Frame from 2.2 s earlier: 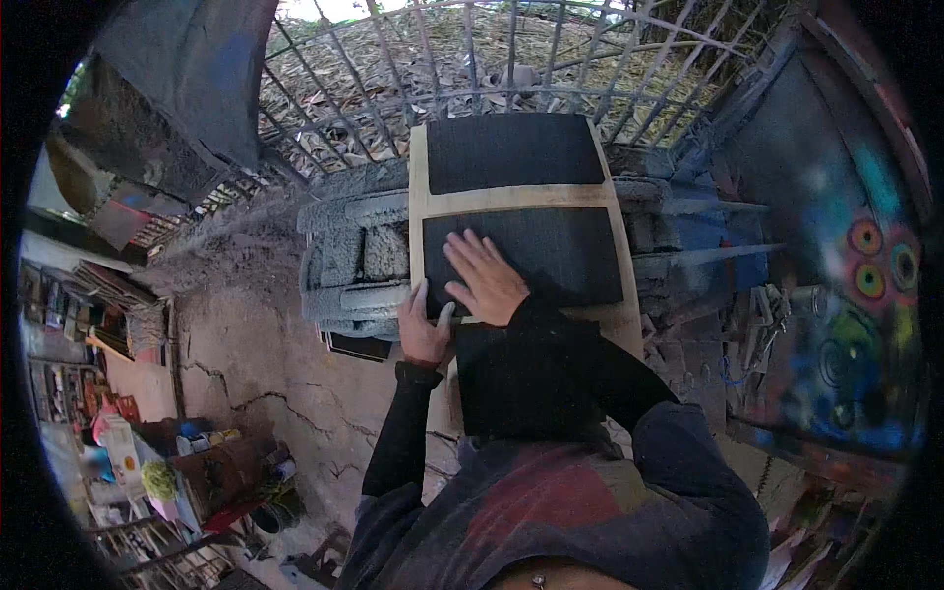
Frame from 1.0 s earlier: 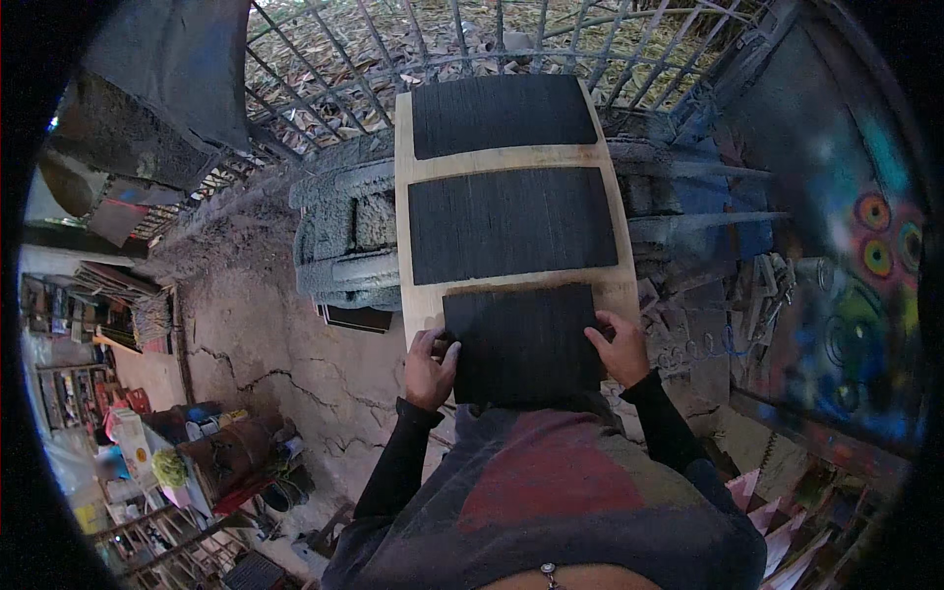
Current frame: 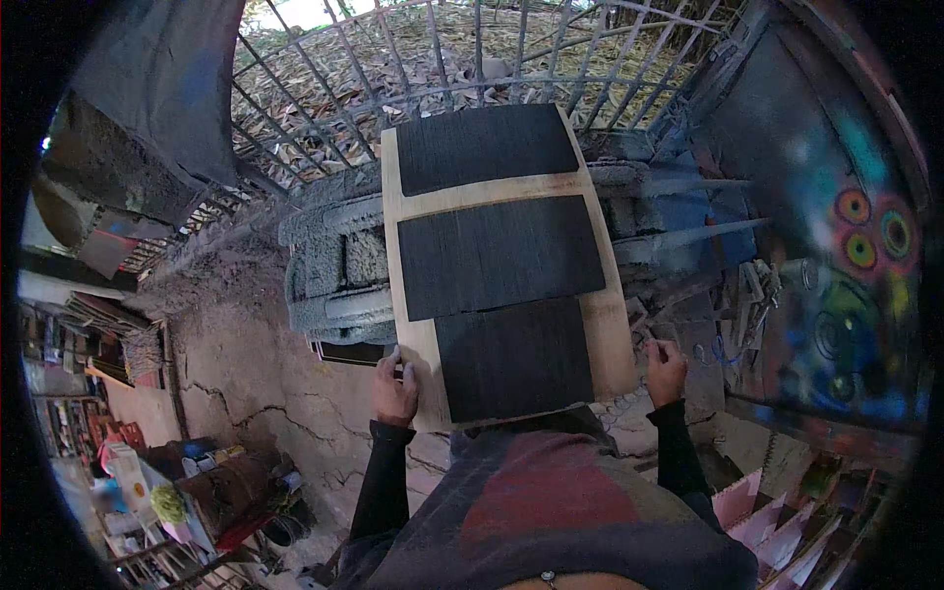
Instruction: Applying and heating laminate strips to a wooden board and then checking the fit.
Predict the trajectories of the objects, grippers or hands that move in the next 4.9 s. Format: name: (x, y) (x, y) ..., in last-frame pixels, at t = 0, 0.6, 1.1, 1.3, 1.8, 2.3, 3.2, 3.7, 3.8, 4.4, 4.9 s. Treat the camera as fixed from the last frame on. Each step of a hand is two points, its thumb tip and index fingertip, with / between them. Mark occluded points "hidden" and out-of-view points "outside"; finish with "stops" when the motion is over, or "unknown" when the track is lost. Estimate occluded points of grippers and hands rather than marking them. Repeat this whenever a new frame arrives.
light wooden board: (501, 257) (519, 260) (530, 245) (524, 240) (515, 236) (516, 236) (521, 217) (513, 203) (510, 202) (506, 196) (499, 196)
left hand: (411, 367)/(397, 350) (472, 387)/(461, 382) (550, 383)/(537, 379) (551, 356)/(536, 353) (371, 189)/(359, 188) (379, 190)/(384, 187) (396, 282)/(392, 280) (474, 319)/(465, 321) (488, 320)/(477, 320) (364, 319)/(393, 290) (359, 324)/(395, 297)
right hand: (651, 343)/(652, 343) (638, 386)/(623, 379) (607, 393)/(611, 377) (617, 383)/(624, 367) (640, 364)/(646, 345) (641, 364)/(645, 355) (657, 302)/(636, 297) (605, 246)/(597, 236) (605, 235)/(599, 224) (608, 217)/(605, 206) (602, 223)/(602, 212)

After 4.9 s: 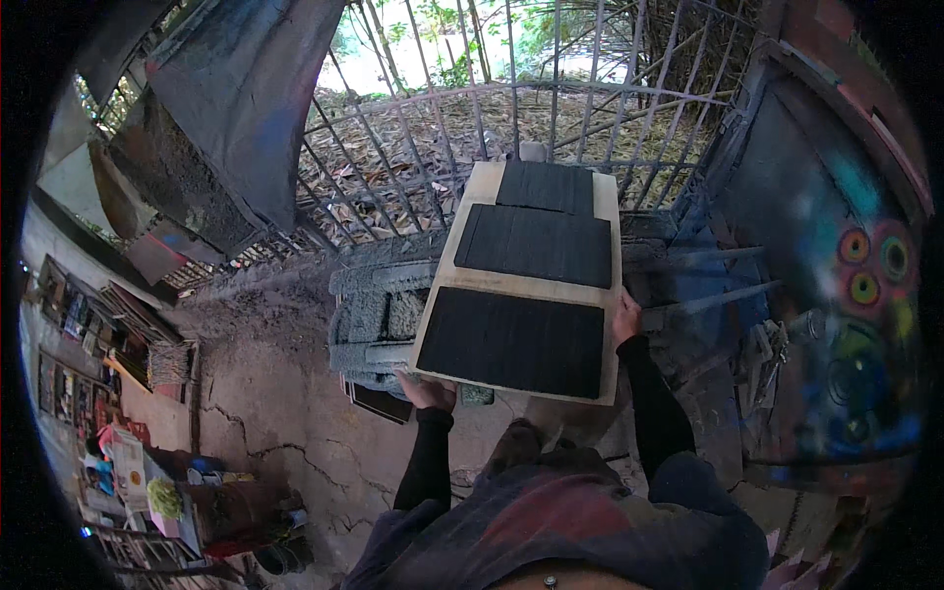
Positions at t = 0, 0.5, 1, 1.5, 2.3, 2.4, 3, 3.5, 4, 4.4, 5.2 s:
light wooden board: (528, 270) (524, 283) (526, 293) (531, 301) stops
wide black laminate strip panel: (513, 341) (513, 341) (513, 341) (513, 341) (532, 384) (533, 386) (537, 402) (539, 388) (538, 364) (536, 338) (536, 317)
left hand: (395, 369)/(429, 352) (411, 398)/(442, 375) (381, 412)/(418, 391) (414, 405)/(421, 398) (489, 446)/(474, 399) (487, 445)/(473, 401) (480, 448)/(479, 416) (473, 426)/(466, 392) (463, 379)/(455, 351) (461, 351)/(450, 320) (464, 314)/(463, 275)
right hand: (620, 295)/(620, 286) (617, 307)/(617, 296) (622, 309)/(621, 298) (638, 311)/(636, 304) (577, 436)/(593, 388) (579, 437)/(592, 390) (590, 448)/(594, 415) (605, 421)/(605, 387) (606, 371)/(613, 343) (606, 339)/(621, 314) (603, 302)/(611, 270)

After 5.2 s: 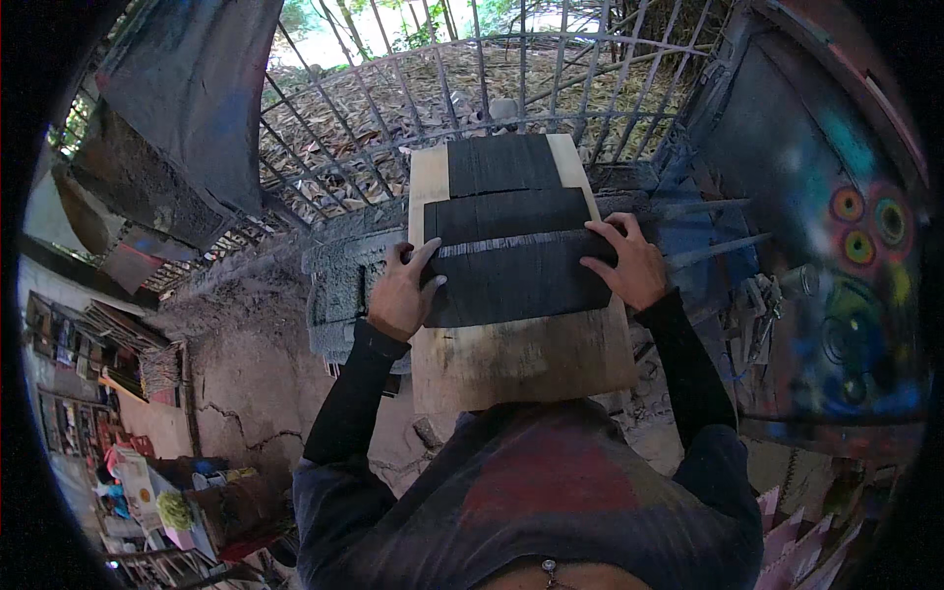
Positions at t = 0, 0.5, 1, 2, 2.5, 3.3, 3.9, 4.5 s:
wide black laminate strip panel: (516, 280) (511, 261) (512, 264) (513, 271) (519, 325) stops
wide black laminate strip panel: (506, 212) (506, 212) (506, 212) (506, 212) (506, 212) (506, 212) (510, 232) (511, 230)
left hand: (439, 282)/(434, 241) (448, 253)/(442, 218) (454, 277)/(426, 248) (467, 332)/(435, 270) (479, 389)/(442, 325) (438, 293)/(412, 273) (433, 270)/(422, 259) (436, 272)/(423, 261)
right hand: (587, 260)/(594, 225) (568, 233)/(571, 205) (572, 249)/(589, 231) (571, 321)/(582, 254) (579, 375)/(593, 308) (607, 247)/(615, 238) (600, 244)/(601, 237) (473, 318)/(476, 285)

